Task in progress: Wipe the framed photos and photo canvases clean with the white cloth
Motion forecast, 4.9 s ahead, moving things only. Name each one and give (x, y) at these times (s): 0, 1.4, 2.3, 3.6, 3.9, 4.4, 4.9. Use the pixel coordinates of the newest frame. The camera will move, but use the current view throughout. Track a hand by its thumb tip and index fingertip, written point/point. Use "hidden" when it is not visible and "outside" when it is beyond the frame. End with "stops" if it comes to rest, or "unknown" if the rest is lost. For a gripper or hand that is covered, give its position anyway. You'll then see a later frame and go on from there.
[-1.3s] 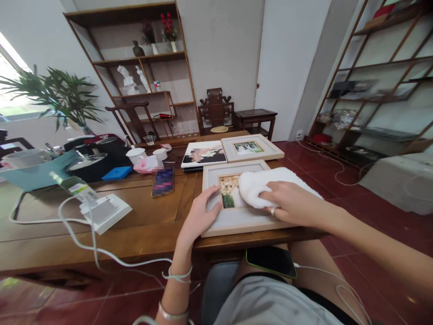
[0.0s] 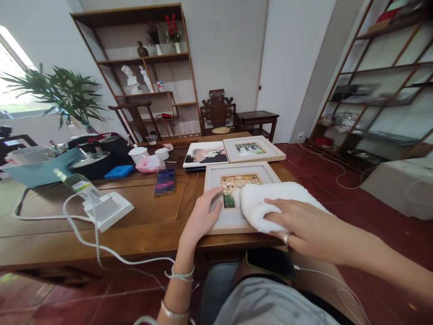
white fluffy cloth: (279, 204) (267, 183) (273, 203) (258, 200) (258, 171) (258, 191) (253, 182)
right hand: (276, 228)/(268, 229) (253, 201)/(247, 195) (278, 228)/(263, 232) (260, 225)/(245, 221) (251, 187)/(241, 182) (256, 214)/(246, 217) (247, 202)/(237, 198)

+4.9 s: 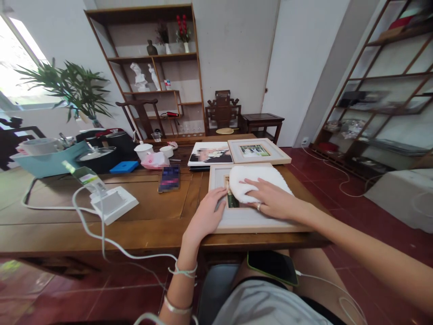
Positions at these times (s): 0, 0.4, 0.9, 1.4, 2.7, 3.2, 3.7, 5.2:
white fluffy cloth: (258, 183) (253, 174) (265, 207) (256, 179) (265, 163) (275, 198) (263, 175) (255, 168)
right hand: (252, 203)/(241, 198) (250, 191)/(237, 187) (268, 235)/(253, 233) (250, 201)/(235, 196) (263, 174)/(253, 171) (281, 221)/(265, 224) (262, 193)/(249, 186) (255, 184)/(239, 178)

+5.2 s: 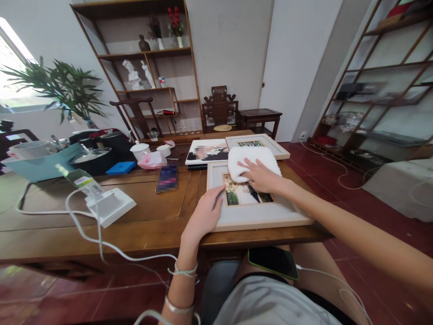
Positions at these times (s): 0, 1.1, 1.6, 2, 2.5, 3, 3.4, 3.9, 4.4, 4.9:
white fluffy cloth: (253, 164) (254, 168) (259, 186) (233, 163) (264, 165) (267, 163) (280, 187) (266, 177) (264, 174) (270, 199)
right hand: (253, 181)/(238, 175) (252, 187)/(236, 181) (277, 200)/(267, 209) (242, 176)/(227, 177) (274, 178)/(263, 184) (266, 178)/(255, 173) (276, 206)/(270, 209) (255, 196)/(250, 190) (253, 191)/(249, 192) (261, 223)/(260, 222)

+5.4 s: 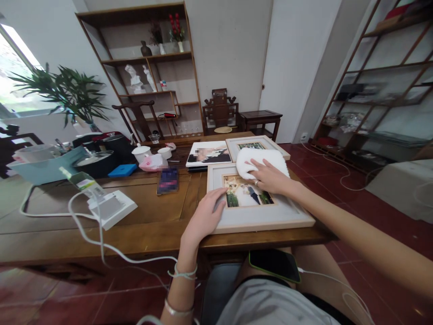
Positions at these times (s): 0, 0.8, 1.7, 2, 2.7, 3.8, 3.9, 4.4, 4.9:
white fluffy cloth: (262, 164) (271, 176) (270, 195) (262, 182) (265, 185) (257, 180) (260, 191) (262, 193) (256, 173)
right hand: (256, 180)/(247, 177) (286, 199)/(265, 198) (286, 217)/(267, 221) (270, 203)/(251, 200) (266, 207)/(254, 210) (254, 200)/(241, 200) (260, 212)/(247, 216) (260, 215)/(248, 213) (250, 192)/(239, 188)

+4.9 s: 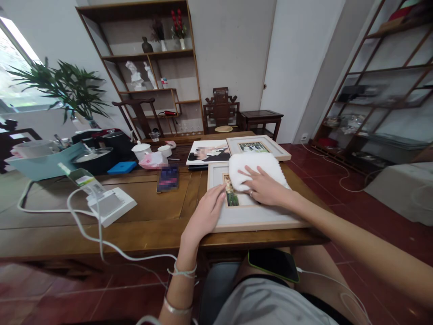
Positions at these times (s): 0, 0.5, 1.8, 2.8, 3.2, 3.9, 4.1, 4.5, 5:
white fluffy cloth: (256, 172) (267, 200) (262, 168) (272, 195) (267, 191) (268, 176) (267, 176) (264, 175) (262, 177)
right hand: (251, 191)/(239, 188) (279, 224)/(265, 225) (273, 185)/(258, 189) (281, 217)/(270, 220) (263, 211)/(253, 209) (264, 193)/(254, 194) unknown

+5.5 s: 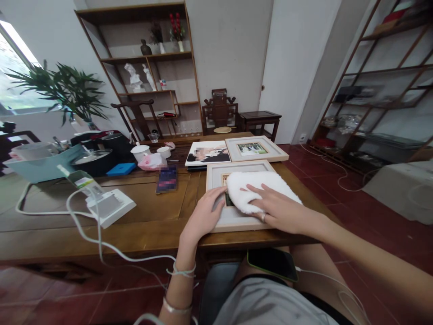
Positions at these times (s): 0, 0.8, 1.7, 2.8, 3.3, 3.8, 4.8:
white fluffy cloth: (260, 191) (259, 192) (248, 168) (254, 173) (248, 196) (265, 178) (258, 170)
left hand: (224, 201)/(230, 189) (223, 200)/(229, 189) (223, 199)/(229, 189) (224, 197)/(229, 187) (220, 190)/(222, 179) (225, 198)/(229, 186) (224, 199)/(229, 190)
right hand: (258, 213)/(246, 212) (259, 215)/(247, 217) (246, 185)/(234, 180) (253, 192)/(241, 188) (257, 218)/(236, 222) (267, 196)/(255, 196) (268, 182)/(253, 187)

